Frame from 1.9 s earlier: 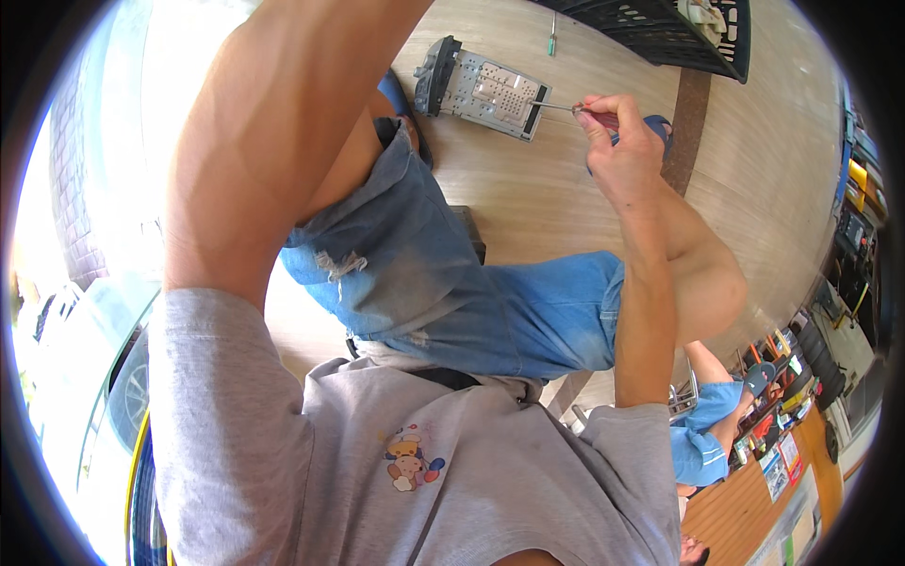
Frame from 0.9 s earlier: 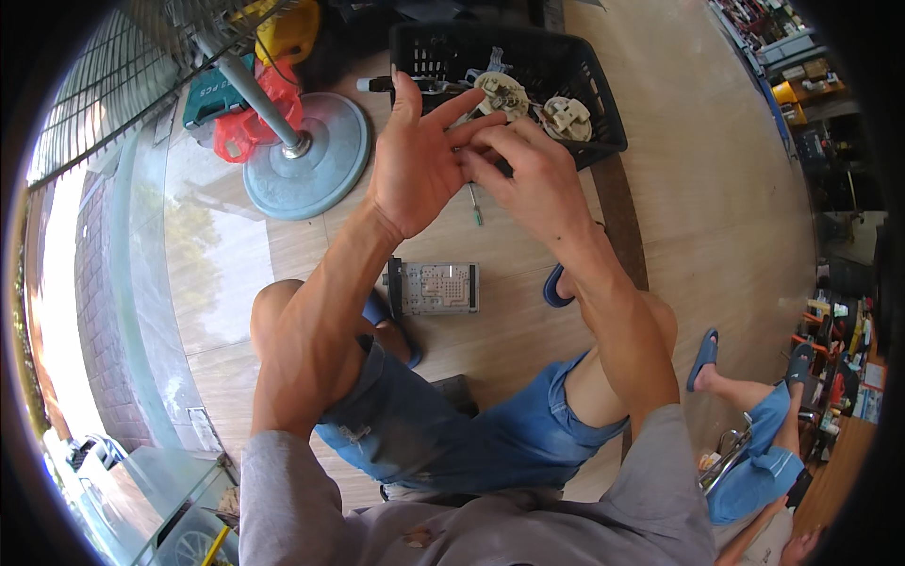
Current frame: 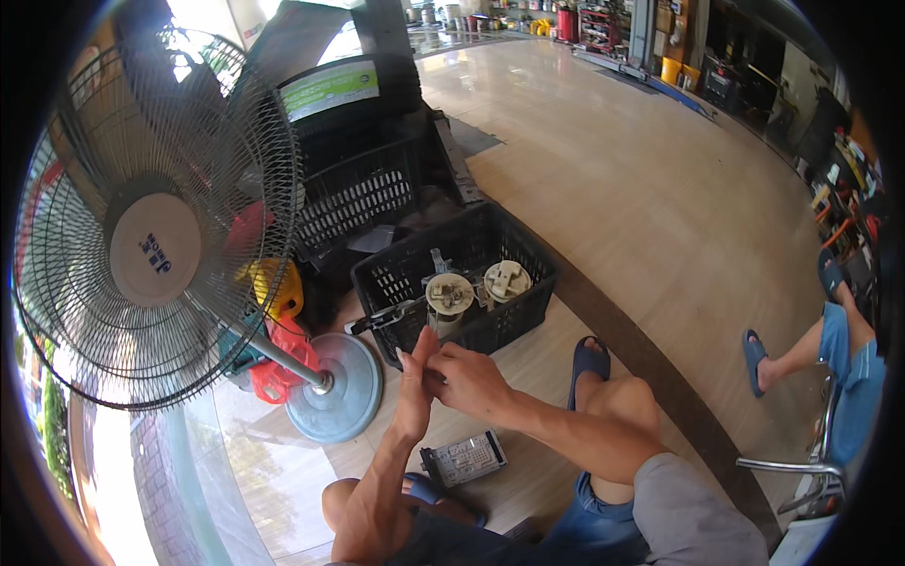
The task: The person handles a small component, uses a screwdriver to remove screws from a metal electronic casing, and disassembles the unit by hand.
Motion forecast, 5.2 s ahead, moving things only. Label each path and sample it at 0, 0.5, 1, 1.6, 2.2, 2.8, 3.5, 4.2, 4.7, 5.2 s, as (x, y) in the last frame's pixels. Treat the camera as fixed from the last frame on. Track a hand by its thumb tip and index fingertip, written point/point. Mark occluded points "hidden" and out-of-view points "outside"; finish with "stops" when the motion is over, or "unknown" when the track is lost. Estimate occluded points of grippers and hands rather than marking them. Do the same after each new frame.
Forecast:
red-handled screwdriver: hidden hidden hidden hidden (493, 339) (452, 312) (443, 336) (442, 335) (446, 338) (467, 346)
left hand: (398, 354)/(425, 331) (401, 352)/(423, 324) (384, 345)/(419, 319) (426, 345)/(441, 349) (399, 338)/(409, 341) (392, 335)/(403, 336) (373, 335)/(386, 334) (372, 334)/(383, 332) (372, 335)/(382, 337) (389, 333)/(401, 335)
right hand: (431, 381)/(429, 370) (430, 378)/(429, 364) (431, 371)/(433, 363) (446, 356)/(443, 351) (473, 299)/(480, 262) (486, 308)/(480, 263) (472, 331)/(463, 296) (471, 330)/(464, 297) (461, 335)/(474, 280) (435, 346)/(425, 338)

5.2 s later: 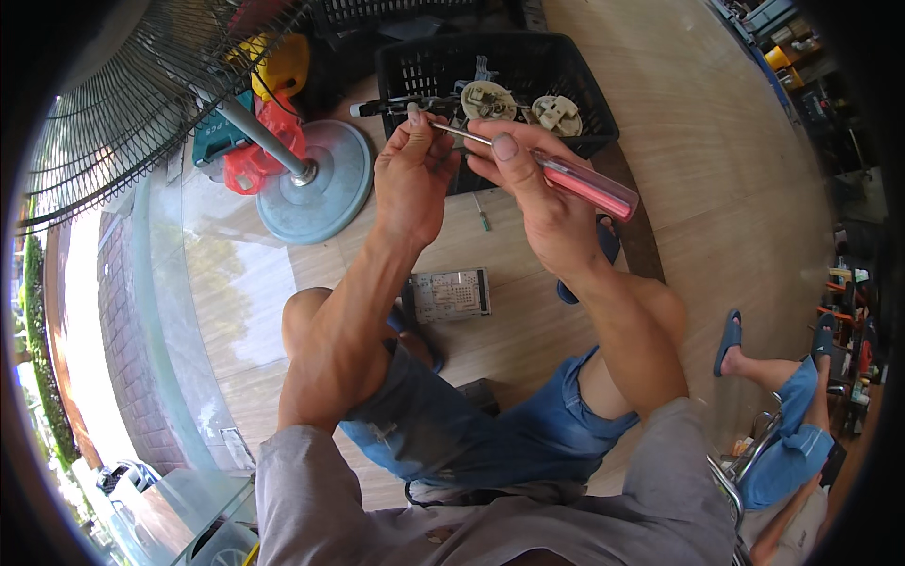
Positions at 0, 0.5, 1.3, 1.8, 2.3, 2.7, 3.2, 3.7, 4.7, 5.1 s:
red-handled screwdriver: (540, 161) (574, 205) (573, 200) (573, 193) (575, 187) (579, 188) (579, 187) (582, 192) (585, 159) (508, 241)
small metal screw: (430, 123) (441, 122) (460, 121) (452, 129) (450, 125) (452, 123) (453, 124) (460, 131) (467, 152) (451, 262)
left hand: (420, 116)/(434, 122) (450, 125)/(474, 135) (432, 120)/(449, 125) (434, 118)/(456, 122) (434, 117)/(452, 123) (435, 115)/(456, 125) (433, 117)/(456, 123) (441, 119)/(461, 127) (409, 105)/(424, 107) (351, 115)/(363, 115)
right hand: (500, 143)/(481, 131) (503, 132)/(466, 134) (490, 151)/(480, 126) (480, 156)/(474, 132) (484, 150)/(476, 127) (484, 151)/(477, 127) (487, 148)/(478, 127) (485, 148)/(475, 129) (499, 147)/(481, 149) (458, 248)/(456, 258)

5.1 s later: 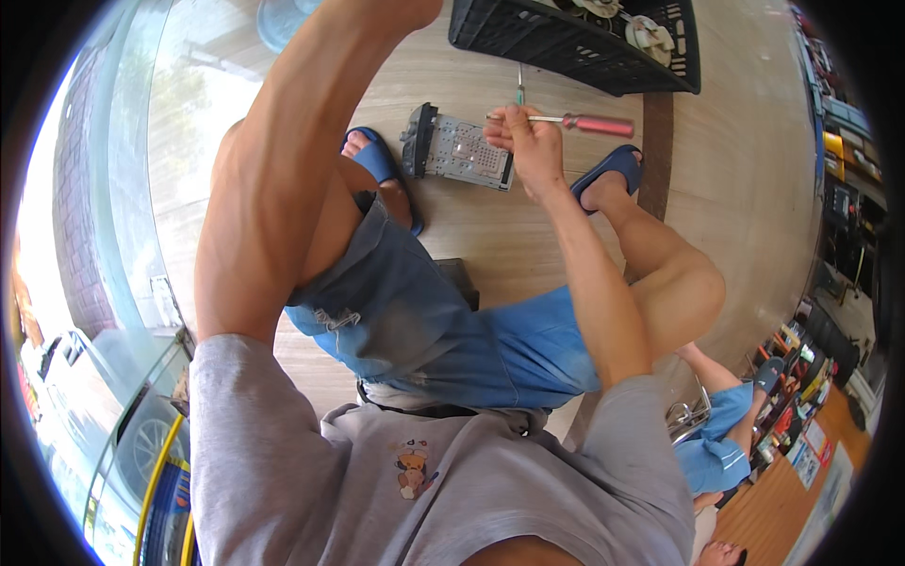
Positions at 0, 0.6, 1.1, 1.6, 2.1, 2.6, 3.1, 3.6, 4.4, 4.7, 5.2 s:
red-handled screwdriver: (566, 122) (530, 136) (521, 132) (512, 131) (519, 123) (510, 125) (492, 125) (488, 130) (493, 129) (493, 133) (502, 128)
left hand: outside (511, 34)/(506, 35) (492, 53)/(495, 52) (486, 130)/(494, 117) (504, 143)/(521, 114) (505, 146)/(513, 121) (467, 36)/(463, 29) (467, 50)/(466, 45) (466, 96)/(469, 87) (445, 134)/(450, 134) (451, 134)/(454, 128)
right hand: (508, 104)/(495, 115) (478, 126)/(474, 135) (470, 126)/(468, 134) (463, 129)/(469, 131) (469, 131)/(476, 128) (528, 121)/(520, 80) (491, 118)/(497, 92) (484, 128)/(493, 99) (490, 126)/(500, 100) (493, 126)/(501, 99) (499, 124)/(512, 100)

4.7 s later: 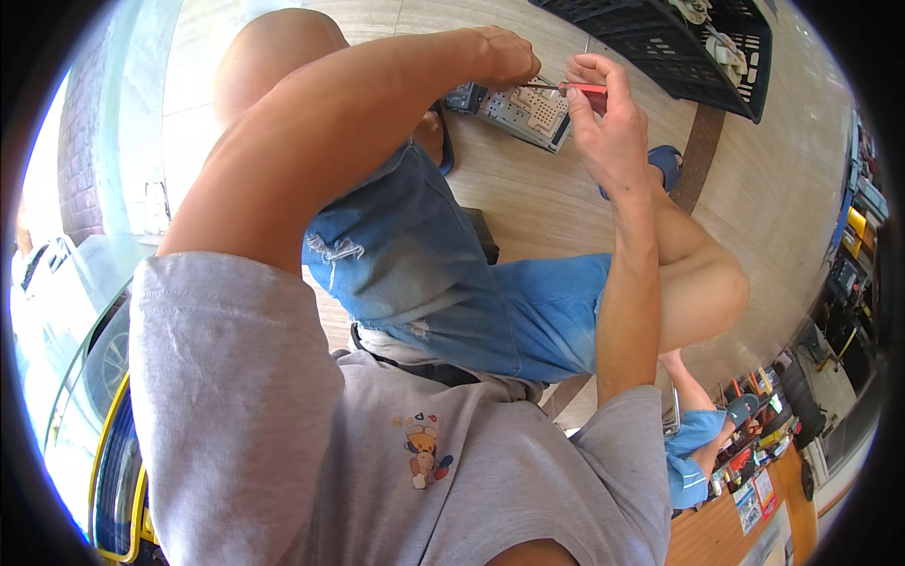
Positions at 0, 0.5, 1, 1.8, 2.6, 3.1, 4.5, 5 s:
red-handled screwdriver: (568, 88) (577, 86) (581, 87) (585, 91) (696, 109) (700, 109) (581, 97) (576, 94)
left hand: (505, 79)/(509, 80) (511, 80)/(514, 76) (516, 83)/(526, 74) (518, 81)/(526, 70) (513, 86)/(526, 74) (510, 85)/(511, 74) (507, 51)/(499, 49) (508, 52)/(502, 49)
right hand: (571, 81)/(586, 58) (576, 81)/(594, 63) (585, 79)/(603, 63) (595, 84)/(610, 70) (722, 114)/(735, 108) (727, 119)/(739, 110) (589, 97)/(597, 83) (584, 95)/(592, 81)

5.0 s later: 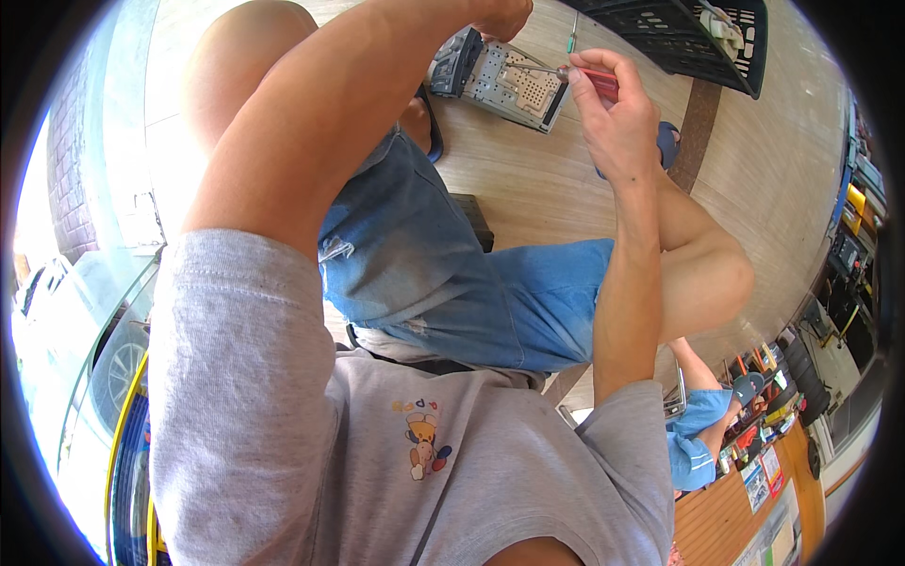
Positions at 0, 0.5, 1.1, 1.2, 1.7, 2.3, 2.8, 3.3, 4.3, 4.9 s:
red-handled screwdriver: (566, 72) (561, 69) (559, 64) (561, 64) (559, 66) (562, 68) (574, 66) (699, 92) (764, 116) (776, 96)
left hand: (493, 32)/(487, 30) (495, 54)/(491, 50) (504, 66)/(507, 57) (506, 64)/(507, 55) (500, 69)/(503, 60) (500, 70)/(503, 61) (502, 71)/(502, 56) (488, 69)/(477, 62) outside unknown
right hand: (574, 73)/(582, 57) (573, 57)/(577, 41) (569, 50)/(575, 35) (571, 50)/(576, 38) (567, 60)/(571, 36) (567, 60)/(571, 35) (587, 58)/(589, 42) (727, 95)/(726, 85) (785, 151)/(784, 138) (798, 125)/(797, 111)

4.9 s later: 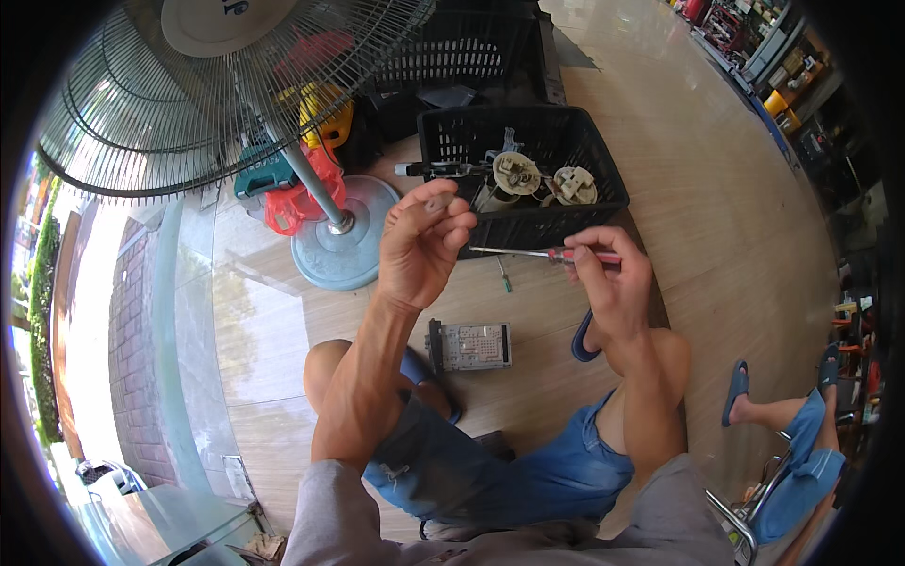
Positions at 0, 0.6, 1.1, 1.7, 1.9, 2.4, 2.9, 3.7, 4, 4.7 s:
red-handled screwdriver: (556, 255) (569, 218) (579, 228) (566, 233) (566, 232) (571, 228) (591, 229) (617, 268) (589, 287) (608, 273)
small metal screw: hidden hidden hidden (457, 190) (459, 192) (471, 199) (487, 200) (522, 217) stops
left hand: (424, 201)/(444, 178) (423, 173)/(460, 173) (399, 171)/(455, 166) (388, 173)/(463, 169) (392, 173)/(464, 169) (418, 188)/(466, 175) (446, 199)/(488, 178) (464, 211)/(521, 198) (475, 222)/(512, 202) (465, 209)/(507, 192)
right hand: (580, 249)/(575, 241) (597, 218)/(594, 206) (608, 245)/(620, 227) (600, 248)/(611, 229) (599, 246)/(610, 231) (607, 234)/(638, 187) (613, 226)/(588, 204) (553, 221)/(529, 213) (534, 236)/(519, 220) (548, 227)/(523, 218)

